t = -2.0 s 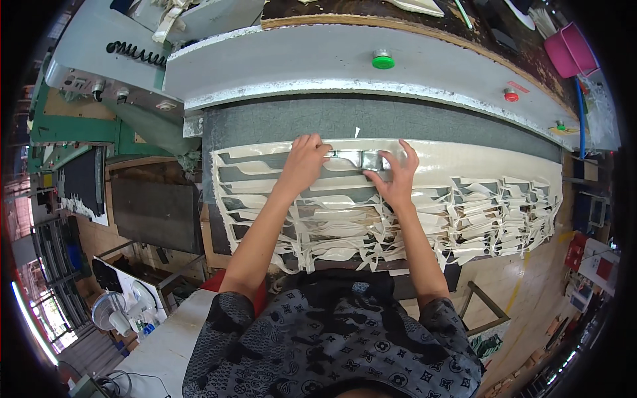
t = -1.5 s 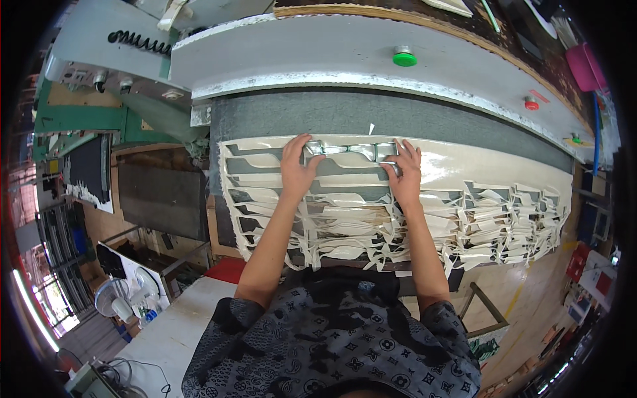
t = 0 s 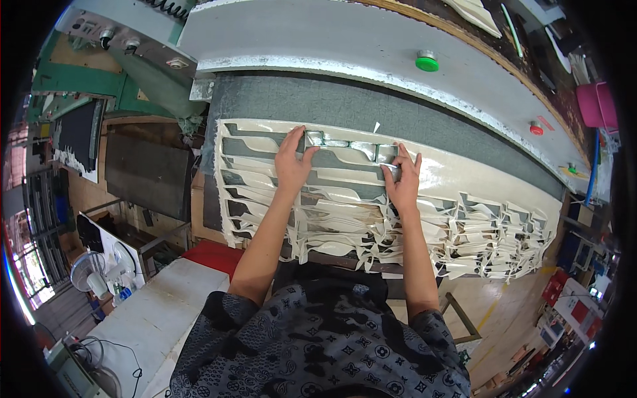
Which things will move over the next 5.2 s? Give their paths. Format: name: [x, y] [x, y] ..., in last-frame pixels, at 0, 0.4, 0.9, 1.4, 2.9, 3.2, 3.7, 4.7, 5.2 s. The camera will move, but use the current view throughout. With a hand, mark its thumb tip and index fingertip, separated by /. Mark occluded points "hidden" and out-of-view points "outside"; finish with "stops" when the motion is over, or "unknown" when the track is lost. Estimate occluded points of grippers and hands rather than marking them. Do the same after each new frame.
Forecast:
cream sheet with cut-out holes: [378, 199] [378, 199] [378, 199] [378, 199] [378, 199] [378, 199] [377, 184] [389, 188] [389, 195]
grey sliding cutting table: [383, 117] [383, 117] [383, 117] [383, 117] [383, 117] [383, 117] [367, 140] [374, 146] [397, 128]
left hand: [316, 146]/[303, 126] [315, 148]/[305, 126] [314, 147]/[304, 125] [315, 148]/[304, 124] [316, 147]/[304, 127] [316, 156]/[305, 136] [323, 253]/[322, 239] [321, 243]/[320, 230] [326, 246]/[325, 235]
right hand: [384, 166]/[394, 164] [386, 167]/[395, 166] [386, 168]/[395, 166] [384, 169]/[392, 163] [386, 168]/[390, 165] [385, 171]/[393, 163] [360, 171]/[366, 168] [351, 248]/[361, 237] [361, 241]/[372, 231]

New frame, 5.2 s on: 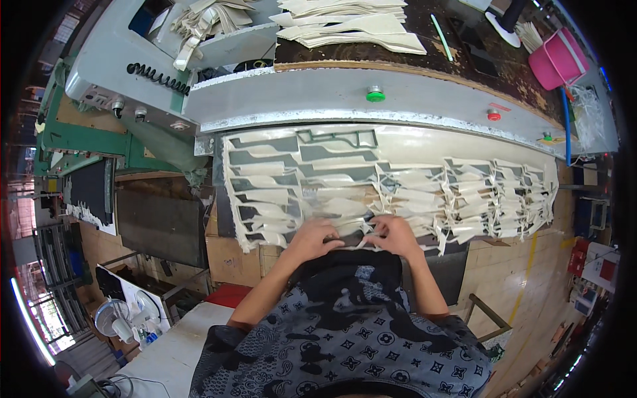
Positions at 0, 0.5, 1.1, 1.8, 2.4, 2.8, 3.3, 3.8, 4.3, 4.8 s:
green metal cutting die: [336, 138] [350, 145] [273, 191] [291, 210] [300, 220] [312, 227] [319, 231] [320, 227] [314, 204] [331, 212]
bundle of cream cut strips: hidden hidden hidden [332, 206] [328, 218] [345, 213] [326, 223] [356, 218] [385, 219] [383, 202]
left hand: [341, 238]/[338, 229] [361, 163]/[359, 140] [287, 205]/[245, 194] [304, 226]/[292, 212] [312, 238]/[306, 224] [319, 241]/[315, 227] [318, 243]/[324, 233] [309, 239]/[318, 233] [306, 213]/[314, 210] [339, 231]/[339, 228]
right hand: [370, 229]/[377, 217] [384, 152]/[386, 148] [360, 152]/[373, 151] [359, 207]/[357, 200] [330, 228]/[328, 219] [350, 202]/[347, 207] [337, 229]/[327, 199] [378, 194]/[358, 193] [406, 201]/[385, 198] [377, 205]/[381, 197]

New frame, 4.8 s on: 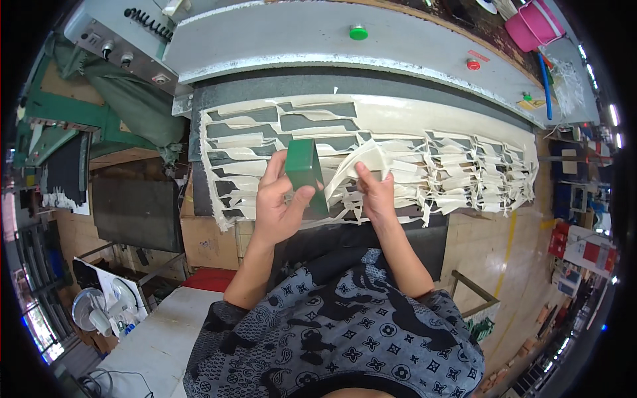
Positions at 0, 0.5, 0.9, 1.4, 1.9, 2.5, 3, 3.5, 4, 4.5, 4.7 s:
green metal cutting die: [306, 174] [340, 153] [322, 168] [322, 168] [322, 168] [322, 168] [322, 168] [322, 168] [322, 168] [322, 168] [366, 165]
bundle of cream cut strips: [362, 164] [456, 154] [455, 168] [434, 170] [421, 182] [362, 199] [351, 170] [351, 150] [336, 5] outside outside
left hand: [315, 186]/[315, 184] [363, 164]/[360, 155] [453, 182]/[453, 166] [430, 173]/[427, 163] [414, 185]/[409, 178] [356, 206]/[363, 193] [338, 171]/[340, 179] [333, 172]/[325, 153] [289, 20]/[285, 8] [334, 120]/[330, 86] [362, 171]/[369, 144]
right hand: [356, 166]/[360, 159] [458, 157]/[460, 151] [455, 170]/[458, 165] [468, 151]/[457, 160] [479, 162]/[418, 146] [392, 199]/[367, 148] [340, 155]/[347, 127] [357, 132]/[357, 115] outside [388, 80]/[395, 71] [386, 166]/[390, 163]

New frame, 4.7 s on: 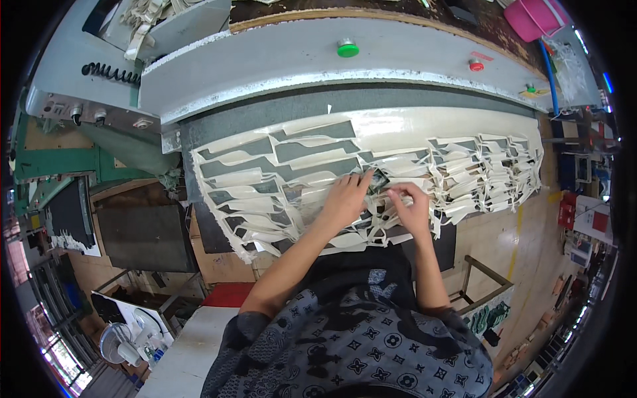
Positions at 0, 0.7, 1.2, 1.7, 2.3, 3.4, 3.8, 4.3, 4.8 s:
green metal cutting die: [368, 185] [351, 132] [375, 145] [381, 147] [379, 148] [394, 145] stops
left hand: [365, 197]/[370, 169] [362, 122]/[322, 122] [364, 152]/[346, 129] [357, 156]/[344, 138] [366, 155]/[346, 131] [388, 149]/[380, 121] [362, 158]/[345, 144] [365, 160]/[353, 144] [360, 162]/[350, 149]
right hand: [389, 191]/[393, 187] [418, 166]/[424, 139] [411, 148]/[413, 140] [412, 153]/[417, 139] [414, 154]/[418, 140] [416, 154]/[421, 138] [416, 153]/[420, 139] [419, 153]/[424, 140] [417, 155]/[424, 142]

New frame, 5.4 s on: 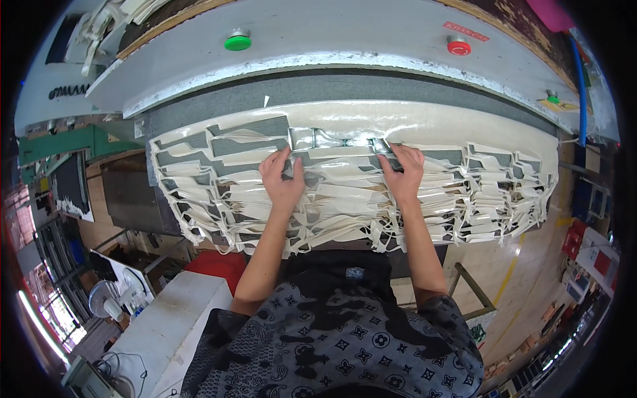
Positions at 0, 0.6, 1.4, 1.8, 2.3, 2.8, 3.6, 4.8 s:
green metal cutting die: [338, 141] [337, 142] [337, 142] [336, 144] [336, 150] hidden hidden [332, 157]
cream sheet with cut-out holes: [346, 171] [346, 171] [346, 171] [346, 171] [349, 159] [358, 161] [355, 161] [348, 171]
grey sliding cutting table: [343, 88] [343, 88] [343, 88] [343, 88] [336, 98] [356, 116] [343, 113] [342, 84]
left hand: [299, 161]/[289, 147] [302, 160]/[293, 145] [305, 161]/[296, 145] [306, 161]/[296, 145] [256, 128]/[250, 126] [249, 124]/[241, 140] [322, 236]/[309, 217] [288, 161]/[297, 143]
right hand: [381, 156]/[389, 144] [386, 155]/[393, 143] [389, 157]/[396, 144] [389, 158]/[397, 144] [343, 247]/[340, 228] [343, 237]/[338, 223] [351, 233]/[353, 220] [401, 153]/[400, 143]

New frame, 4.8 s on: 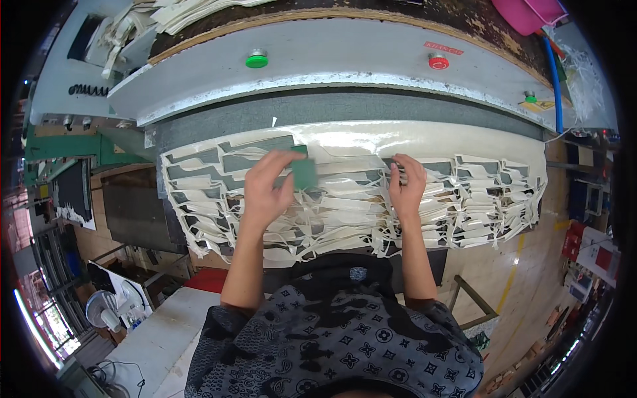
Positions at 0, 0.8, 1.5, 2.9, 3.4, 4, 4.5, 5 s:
green metal cutting die: [333, 169] [382, 213] [373, 251] [379, 191] [336, 199] [319, 217] [314, 216] [322, 229]
cream sheet with cut-out holes: [353, 187] [353, 187] [333, 195] [305, 215] stops
bundle of cream cut strips: [343, 164] hidden hidden hidden hidden [331, 206] [328, 219] [340, 223]
left hand: [296, 172]/[304, 156] [311, 157]/[301, 149] [337, 238]/[342, 235] [360, 217]/[344, 195] [342, 218]/[306, 205] [317, 249]/[305, 224] [313, 249]/[309, 227] [314, 254]/[318, 236]
right hand: [395, 166]/[393, 157] [380, 195]/[370, 195] [354, 257]/[353, 244] [367, 193]/[369, 183] [326, 212]/[338, 178] [337, 206]/[338, 192] [326, 220]/[326, 217] [343, 221]/[342, 206]

